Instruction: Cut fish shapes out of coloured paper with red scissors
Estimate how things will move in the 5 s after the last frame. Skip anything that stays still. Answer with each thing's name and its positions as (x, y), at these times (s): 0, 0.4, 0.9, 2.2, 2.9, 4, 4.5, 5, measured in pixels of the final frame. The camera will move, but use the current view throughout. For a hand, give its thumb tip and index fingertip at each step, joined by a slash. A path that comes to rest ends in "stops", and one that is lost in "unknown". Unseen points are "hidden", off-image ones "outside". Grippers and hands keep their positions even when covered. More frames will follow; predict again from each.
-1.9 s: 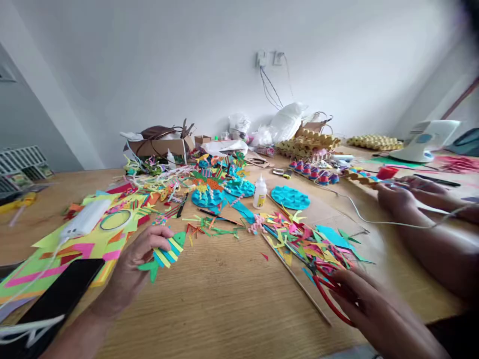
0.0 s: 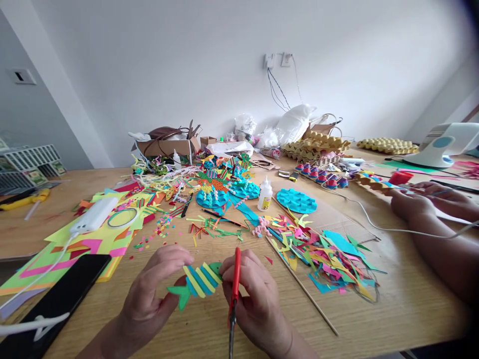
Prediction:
green paper fish with stripes: (199, 280) (195, 268) (190, 249) (202, 251) (201, 252) (200, 261) (203, 265) (202, 267)
red-handled scissors: (235, 292) (226, 288) (226, 291) (228, 292) (226, 292) (227, 297) stops
left hand: (181, 282)/(185, 264) (197, 272)/(197, 265) (193, 252)/(188, 234) (205, 254)/(196, 235) (205, 257)/(197, 239) (201, 261)/(193, 241) (204, 265)/(199, 245) (203, 267)/(199, 247)
right hand: (230, 277)/(226, 293) (212, 276)/(215, 280) (213, 282)/(224, 297) (212, 276)/(217, 300) (212, 281)/(220, 303) (212, 287)/(222, 313) (211, 285)/(225, 309) (214, 290)/(232, 309)

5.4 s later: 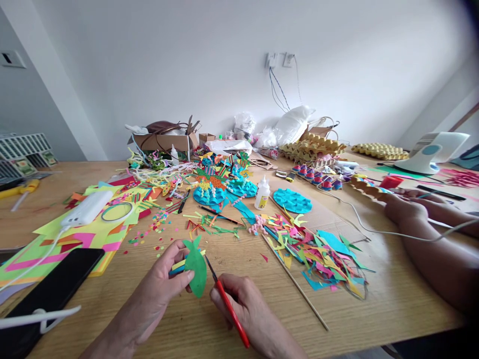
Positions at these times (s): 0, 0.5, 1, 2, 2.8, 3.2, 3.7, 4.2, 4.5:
left hand: (195, 267)/(191, 242) (198, 271)/(196, 247) (199, 273)/(200, 248) (198, 274)/(198, 248) (198, 263)/(193, 243) (199, 264)/(195, 243) stops

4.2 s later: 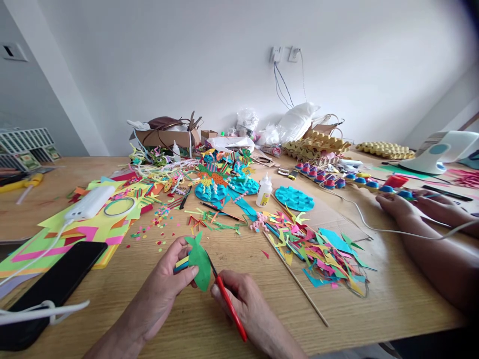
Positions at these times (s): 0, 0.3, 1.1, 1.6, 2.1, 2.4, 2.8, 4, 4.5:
green paper fish with stripes: (199, 262) (199, 263) (200, 264) (199, 265) (200, 271) (201, 272) (196, 271) (199, 241) (178, 244)
red-handled scissors: (225, 293) (226, 294) (226, 295) (225, 293) (227, 294) (227, 294) (235, 274) (236, 238) (233, 253)
left hand: (201, 262)/(197, 241) (200, 262)/(197, 242) (201, 264)/(197, 242) (198, 264)/(196, 243) (200, 269)/(200, 243) (199, 272)/(200, 246) (196, 271)/(198, 243) (186, 244)/(195, 238) (188, 244)/(184, 239)
right hand: (211, 285)/(225, 304) (211, 285)/(224, 307) (211, 287)/(225, 307) (210, 289)/(227, 309) (211, 287)/(227, 306) (209, 289)/(229, 307) (218, 278)/(227, 279) (214, 245)/(224, 232) (218, 248)/(219, 251)

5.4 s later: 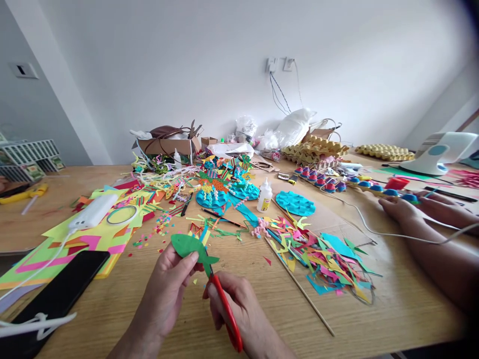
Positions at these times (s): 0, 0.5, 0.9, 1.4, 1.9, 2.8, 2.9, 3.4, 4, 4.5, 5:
green paper fish with stripes: (192, 249) (195, 250) (196, 251) (196, 252) (199, 258) (197, 263) (196, 263) (198, 262) (201, 261) (200, 262) (198, 266)
left hand: (201, 250)/(196, 248) (204, 251)/(201, 249) (205, 253)/(200, 251) (204, 254)/(199, 252) (206, 260)/(202, 259) (202, 264)/(200, 266) (201, 263)/(201, 266) (203, 260)/(203, 258) (209, 261)/(206, 261) (206, 264)/(203, 266) (204, 265)/(202, 267)
right hand: (208, 285)/(209, 307) (209, 283)/(216, 306) (210, 283)/(220, 307) (210, 285)/(218, 311) (212, 285)/(214, 309) (212, 290)/(227, 315) (212, 292)/(224, 316) (211, 290)/(214, 313) (214, 287)/(218, 310) (213, 288)/(220, 313) (212, 290)/(220, 318)

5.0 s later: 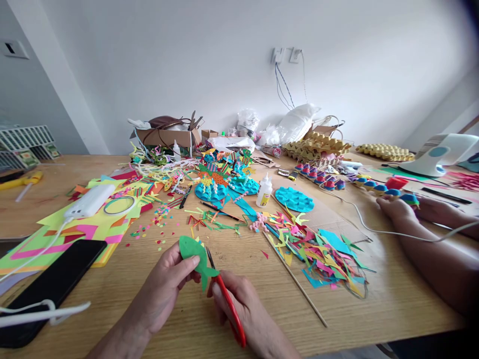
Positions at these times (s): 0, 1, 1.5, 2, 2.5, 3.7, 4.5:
green paper fish with stripes: (196, 257) (198, 268) (198, 266) (199, 268) (197, 271) (197, 276) (196, 279)
left hand: (203, 257)/(200, 259) (205, 266)/(203, 270) (205, 266)/(203, 268) (206, 265)/(203, 269) (204, 269)/(201, 273) (204, 274)/(200, 276) (204, 277)/(200, 279)

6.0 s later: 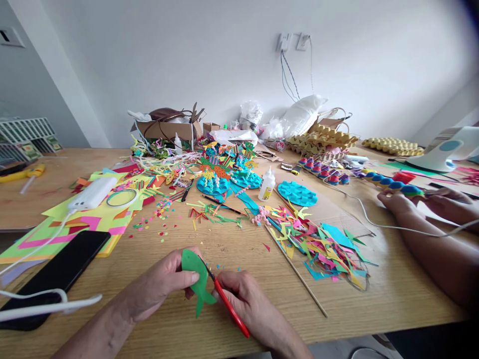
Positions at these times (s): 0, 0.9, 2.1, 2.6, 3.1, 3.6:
green paper fish with stripes: (197, 278) (194, 279) (192, 270) (191, 252) (198, 254) (199, 254)
left hand: (203, 278)/(196, 282) (199, 280)/(194, 283) (198, 271)/(193, 278) (197, 252)/(193, 249) (206, 255)/(204, 254) (206, 256)/(204, 255)
right hand: (212, 289)/(228, 308) (210, 294)/(225, 309) (212, 289)/(227, 307) (214, 275)/(223, 298) (213, 281)/(215, 302) (213, 280)/(221, 302)

